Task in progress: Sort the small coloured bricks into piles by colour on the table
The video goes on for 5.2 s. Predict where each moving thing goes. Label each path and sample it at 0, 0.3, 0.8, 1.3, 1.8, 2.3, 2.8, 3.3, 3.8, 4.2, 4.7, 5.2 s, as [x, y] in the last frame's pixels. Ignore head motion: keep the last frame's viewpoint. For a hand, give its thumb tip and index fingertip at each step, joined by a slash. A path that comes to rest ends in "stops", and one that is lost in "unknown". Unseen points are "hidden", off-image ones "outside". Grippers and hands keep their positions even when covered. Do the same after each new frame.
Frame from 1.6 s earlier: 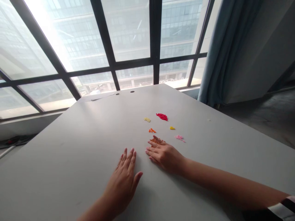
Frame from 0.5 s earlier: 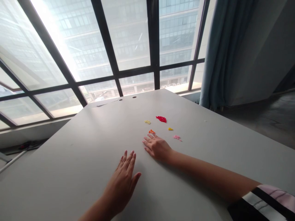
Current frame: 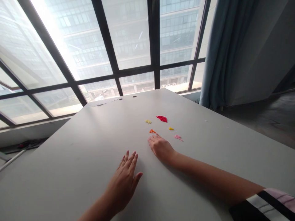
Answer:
left hand: [141, 172]/[138, 155] [140, 169]/[137, 153] [122, 145]/[122, 138] [123, 145]/[122, 137] [122, 145]/[122, 136] [123, 145]/[121, 137] [122, 146]/[121, 137] [123, 146]/[121, 137] [123, 146]/[121, 137] [124, 145]/[127, 139] [144, 154]/[148, 148] [162, 162]/[165, 144]
right hand: [151, 144]/[147, 140] [151, 143]/[146, 139] [130, 139]/[131, 133] stops

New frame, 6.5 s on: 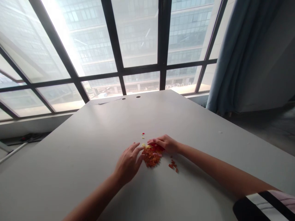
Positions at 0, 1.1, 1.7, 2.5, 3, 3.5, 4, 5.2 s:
pile of brown bricks: [153, 158] [140, 159] [135, 167] [122, 163] [111, 162] [114, 167] [114, 167] hidden
pile of red bricks: [157, 148] [146, 143] [131, 153] [125, 154] [123, 145] [119, 148] [119, 148] hidden
pale yellow bricks: [146, 147] [139, 149] [123, 150] [117, 154] [115, 150] [112, 150] [112, 150] hidden
bright yellow bricks: hidden hidden [137, 157] hidden hidden [123, 153] [123, 153] hidden
left hand: [142, 154]/[144, 149] [137, 177]/[133, 150] [136, 179]/[133, 154] [142, 174]/[150, 165] [133, 152]/[137, 147] [145, 163]/[145, 149] [173, 174]/[173, 158] unknown
right hand: [153, 139]/[148, 143] [139, 157]/[140, 144] [146, 137]/[144, 133] [138, 126]/[130, 129] [150, 130]/[145, 135] [148, 131]/[146, 136] [160, 126]/[158, 131] [149, 134]/[146, 141]

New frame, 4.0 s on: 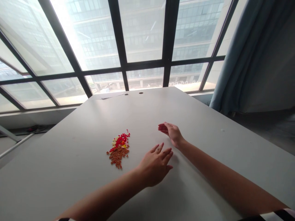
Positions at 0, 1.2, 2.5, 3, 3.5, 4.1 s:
pile of brown bricks: [118, 157] hidden [120, 159] [120, 150] [119, 152] [117, 153]
right hand: [162, 121]/[160, 126] [151, 129]/[148, 135] [152, 129]/[149, 136] unknown

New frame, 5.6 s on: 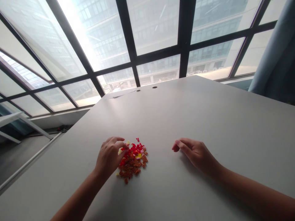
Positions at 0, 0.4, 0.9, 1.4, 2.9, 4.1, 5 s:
single brown brick: hidden hidden hidden hidden [146, 159] [146, 135] [146, 133]
left hand: [125, 150]/[127, 150] [126, 151]/[128, 151] [126, 151]/[128, 152] [141, 160]/[146, 158] [144, 160]/[144, 160] [124, 146]/[126, 146] [124, 149]/[128, 148]
right hand: [176, 140]/[175, 151] [176, 141]/[174, 152] [176, 141]/[174, 152] [176, 141]/[174, 151] [148, 158]/[148, 160] [148, 135]/[148, 133] [143, 151]/[141, 154]

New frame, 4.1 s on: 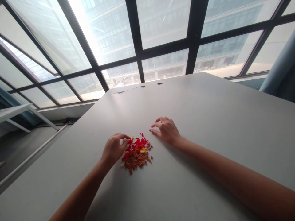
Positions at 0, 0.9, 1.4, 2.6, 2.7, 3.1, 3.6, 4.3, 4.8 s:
single red brick: hidden hidden hidden [140, 138] [144, 135] [150, 132] [156, 128] [154, 124] [154, 125]
left hand: [128, 140]/[131, 139] [129, 142]/[132, 142] [130, 140]/[131, 141] [135, 140]/[137, 135] [134, 139]/[136, 136] [133, 139]/[135, 138] stops
right hand: [152, 130]/[152, 129] [147, 145]/[145, 148] [156, 132]/[154, 131] [142, 139]/[141, 138] [146, 136]/[146, 135] [156, 131]/[155, 128] [159, 127]/[158, 127] [155, 124]/[153, 124] [155, 122]/[154, 123]

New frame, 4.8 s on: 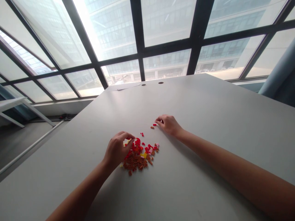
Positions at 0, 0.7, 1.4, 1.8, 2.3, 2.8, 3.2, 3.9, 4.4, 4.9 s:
pile of brown bricks: [136, 163] [136, 163] [136, 163] [136, 163] [136, 163] [136, 163] [136, 163] [136, 163] [141, 165] [153, 160]
pile of red bricks: [138, 148] [138, 148] [138, 148] [138, 148] [138, 148] [138, 148] [138, 148] [138, 148] [148, 154] [154, 151]
bright yellow bricks: [144, 155] [144, 155] [144, 155] [144, 155] [144, 155] [144, 155] [144, 155] [144, 155] [146, 158] [157, 154]
left hand: [132, 139]/[134, 140] [129, 138]/[130, 138] [128, 138]/[130, 138] [125, 149]/[126, 149] [122, 144]/[123, 145] [121, 141]/[122, 141] [121, 141]/[123, 142] [131, 146]/[131, 135] [145, 166]/[140, 140] [147, 159]/[147, 143]
right hand: [156, 122]/[155, 123] [152, 128]/[151, 127] [144, 139]/[142, 140] [132, 145]/[131, 147] [135, 146]/[134, 146] [156, 135]/[155, 136] [153, 131]/[153, 131] [151, 131]/[146, 127] [155, 137]/[150, 137] [155, 137]/[152, 136]

